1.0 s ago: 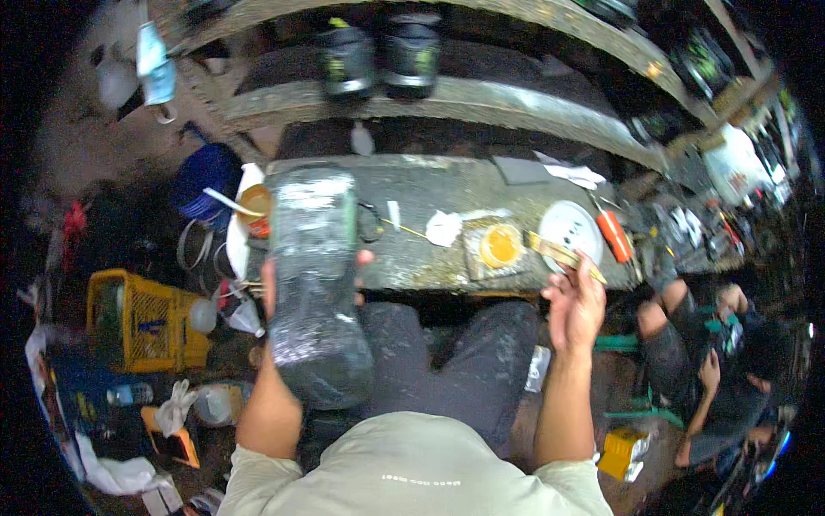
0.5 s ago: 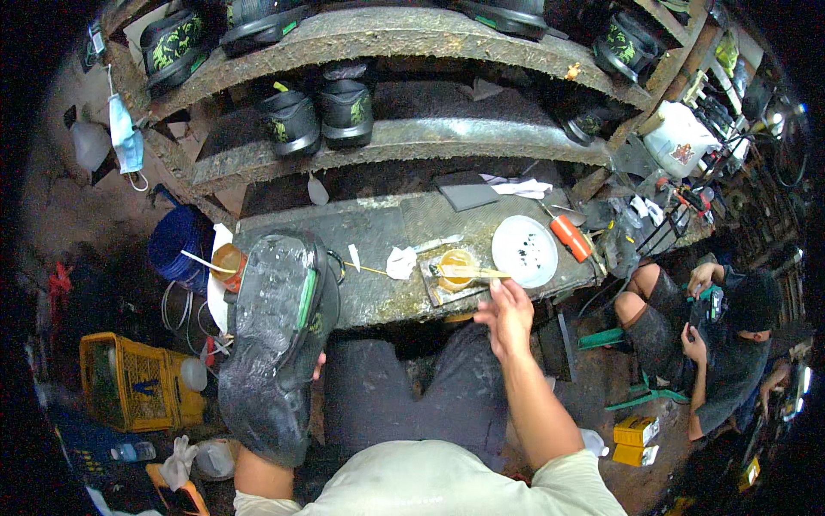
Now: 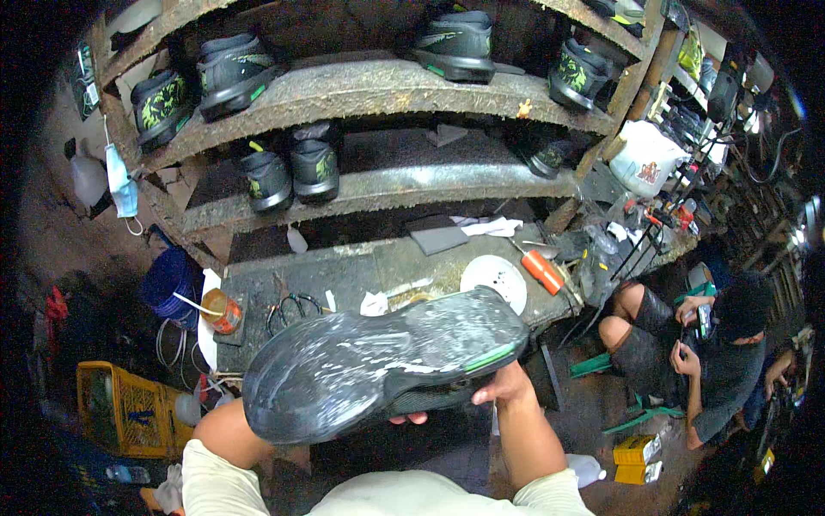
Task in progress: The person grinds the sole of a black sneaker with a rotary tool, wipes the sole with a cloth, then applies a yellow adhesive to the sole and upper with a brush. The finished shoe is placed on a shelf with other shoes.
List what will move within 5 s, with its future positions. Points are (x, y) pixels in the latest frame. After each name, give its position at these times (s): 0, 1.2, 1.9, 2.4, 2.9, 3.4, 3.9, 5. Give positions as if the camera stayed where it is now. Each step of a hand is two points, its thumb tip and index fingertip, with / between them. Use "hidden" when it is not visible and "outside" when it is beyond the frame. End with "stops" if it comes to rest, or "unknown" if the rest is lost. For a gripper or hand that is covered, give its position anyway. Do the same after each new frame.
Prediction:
black sneaker with glue-coated sole: (387, 365) (603, 296) (605, 229) (529, 56) (527, 57) stops
black sneaker with yellow tongue tab: (454, 48) (384, 125) (400, 177) (403, 166) (416, 170) (417, 173) (419, 170) (498, 160)
left hand: (377, 322)/(413, 333) (396, 171)/(322, 56) (414, 217)/(385, 159) (426, 205)/(386, 143) (431, 209)/(398, 151) (431, 211)/(399, 152) (441, 211)/(403, 151) (235, 113)/(215, 101)
right hand: (471, 407)/(456, 326) (613, 378)/(609, 346) (587, 299)/(613, 283) (498, 70)/(559, 73) (501, 70)/(554, 65) (551, 155)/(582, 152) (536, 166)/(576, 158) (491, 185)/(526, 166)

